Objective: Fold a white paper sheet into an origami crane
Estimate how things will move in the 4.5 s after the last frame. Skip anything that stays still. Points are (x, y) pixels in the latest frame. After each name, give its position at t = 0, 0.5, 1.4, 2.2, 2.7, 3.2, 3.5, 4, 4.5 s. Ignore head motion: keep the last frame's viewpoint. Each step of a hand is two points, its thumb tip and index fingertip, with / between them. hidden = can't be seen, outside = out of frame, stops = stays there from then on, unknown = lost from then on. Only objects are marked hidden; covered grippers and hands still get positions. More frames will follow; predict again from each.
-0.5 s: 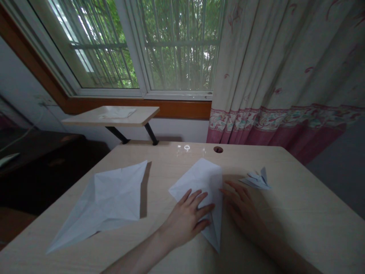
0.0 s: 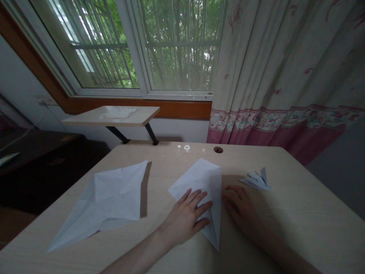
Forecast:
left hand: (208, 222)/(214, 205) (211, 231)/(214, 205) (206, 214)/(213, 204) stops
right hand: (230, 200)/(223, 198) (227, 198)/(228, 205) (226, 201)/(226, 207) (225, 215)/(226, 222) (227, 225)/(227, 230) (225, 234)/(228, 239) (224, 243)/(227, 246) (224, 249)/(227, 251) unknown

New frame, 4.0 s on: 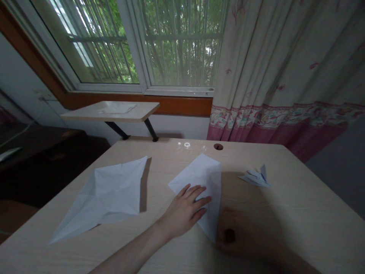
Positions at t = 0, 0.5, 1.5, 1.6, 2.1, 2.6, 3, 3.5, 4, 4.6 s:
left hand: (205, 210)/(212, 201) (207, 213)/(212, 203) (204, 210)/(212, 204) (204, 210)/(212, 204) (202, 208)/(213, 204) (202, 208)/(213, 205) (202, 208)/(210, 205) (206, 211)/(210, 207) (216, 260)/(221, 222) (211, 255)/(216, 232)

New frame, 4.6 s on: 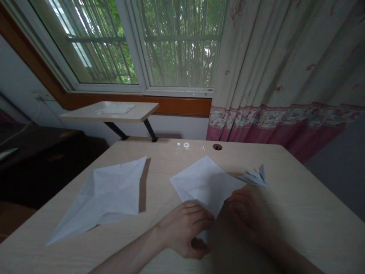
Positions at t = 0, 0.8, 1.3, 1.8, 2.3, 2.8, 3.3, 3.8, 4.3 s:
left hand: (210, 254)/(215, 231) (202, 226)/(210, 222) (206, 235)/(213, 220) (202, 205)/(203, 192) (189, 186)/(189, 179) (197, 200)/(205, 198) (201, 209)/(212, 203) (197, 202)/(206, 196) (197, 201)/(204, 195)
right hand: (234, 207)/(228, 204) (224, 203)/(219, 202) (224, 202)/(219, 204) (221, 205)/(218, 207) (224, 197)/(223, 203) (224, 196)/(221, 194) (225, 200)/(215, 191) (225, 204)/(216, 197) (225, 210)/(217, 203)

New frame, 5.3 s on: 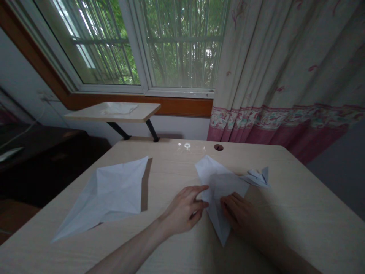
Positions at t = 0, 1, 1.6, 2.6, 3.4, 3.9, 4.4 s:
white paper sheet: (219, 191) (214, 185) stops
left hand: (199, 209)/(210, 207) (194, 196)/(200, 195) (195, 192)/(192, 194) (197, 197)/(192, 195) (202, 213)/(192, 210) (207, 229)/(195, 222) (207, 235)/(195, 224)
right hand: (225, 205)/(221, 208) (213, 191)/(216, 199) stops

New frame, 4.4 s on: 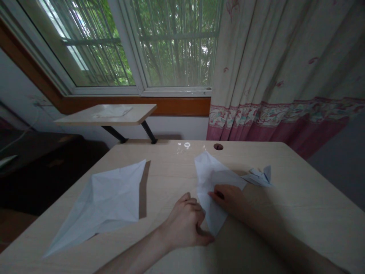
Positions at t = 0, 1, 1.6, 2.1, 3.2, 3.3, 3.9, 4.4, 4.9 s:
white paper sheet: (216, 187) (215, 188) (214, 188) (213, 188) (212, 187) (211, 187) (207, 186) (203, 185) (200, 180)
left hand: (209, 240)/(196, 229) (200, 200)/(194, 208) (199, 203)/(192, 209) (197, 196)/(195, 203) (203, 215)/(212, 207) (206, 218)/(213, 209) (207, 216)/(210, 212) (199, 196)/(204, 195) (208, 208)/(196, 184)
right hand: (212, 193)/(217, 200) (212, 194)/(216, 200) (212, 194)/(216, 201) (213, 190)/(217, 200) (223, 187)/(216, 181) (222, 188)/(215, 180) (223, 191)/(214, 183) (223, 193)/(214, 188) (219, 199)/(210, 193)

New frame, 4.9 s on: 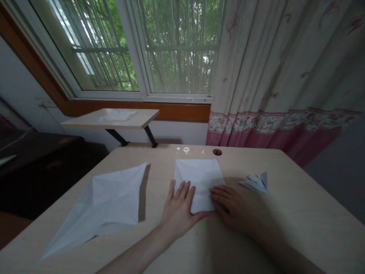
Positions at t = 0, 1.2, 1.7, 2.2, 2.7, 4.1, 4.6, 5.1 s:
left hand: (207, 212)/(195, 188) (196, 196)/(196, 196) (199, 199)/(197, 205) (197, 200)/(197, 207) (200, 210)/(205, 212) (201, 213)/(212, 203) stops
right hand: (217, 203)/(208, 197) (223, 192)/(218, 197) (224, 187)/(224, 183) (225, 195)/(217, 190) (219, 199)/(209, 191) (220, 201)/(209, 190) (224, 197)/(211, 189) (223, 198)/(211, 190)

